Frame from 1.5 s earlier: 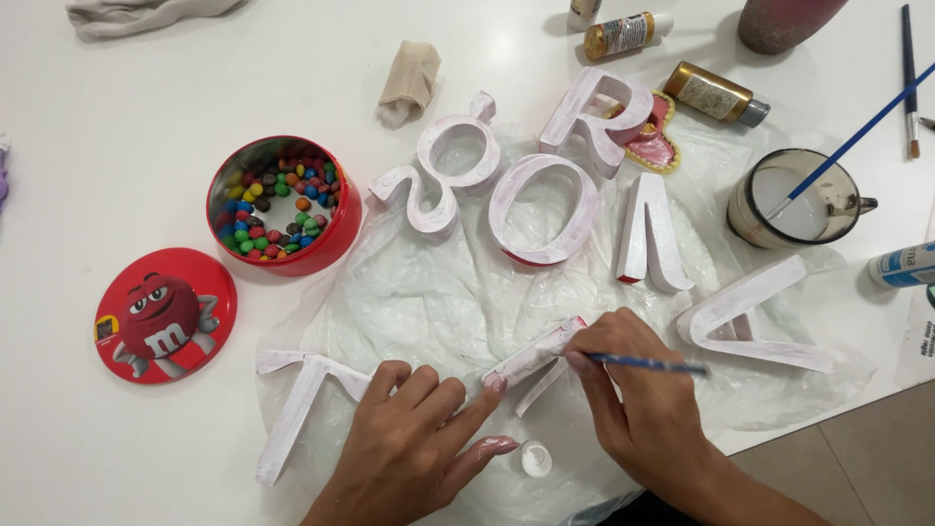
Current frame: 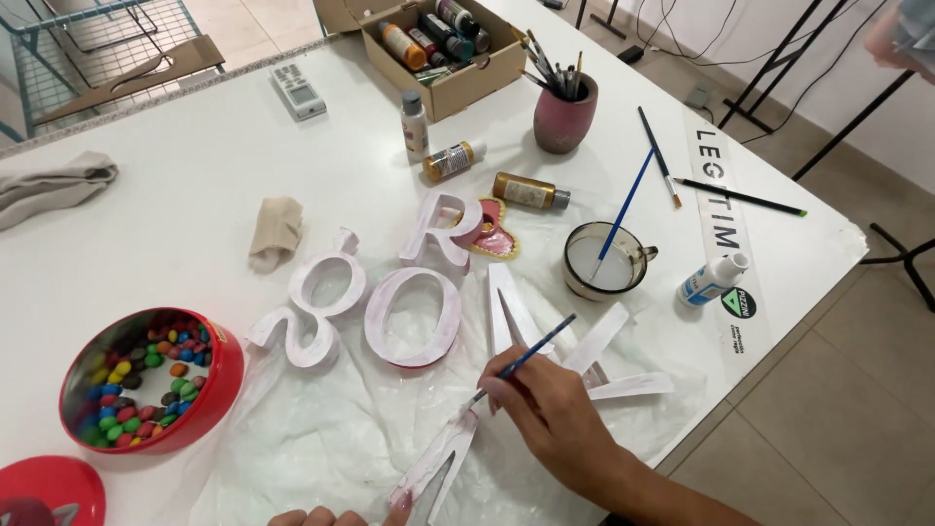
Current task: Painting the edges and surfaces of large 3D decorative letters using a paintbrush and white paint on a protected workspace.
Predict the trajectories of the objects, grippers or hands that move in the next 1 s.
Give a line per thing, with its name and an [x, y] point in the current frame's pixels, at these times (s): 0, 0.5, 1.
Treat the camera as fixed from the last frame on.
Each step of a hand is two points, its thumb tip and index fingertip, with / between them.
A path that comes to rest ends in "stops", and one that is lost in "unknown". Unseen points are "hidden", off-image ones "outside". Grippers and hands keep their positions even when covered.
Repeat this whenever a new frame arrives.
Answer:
blue paintbrush with white paint smears: [519, 361] [547, 400] [572, 435]
right hand: [488, 381]/[484, 388] [503, 415]/[485, 420] [514, 421]/[503, 421]

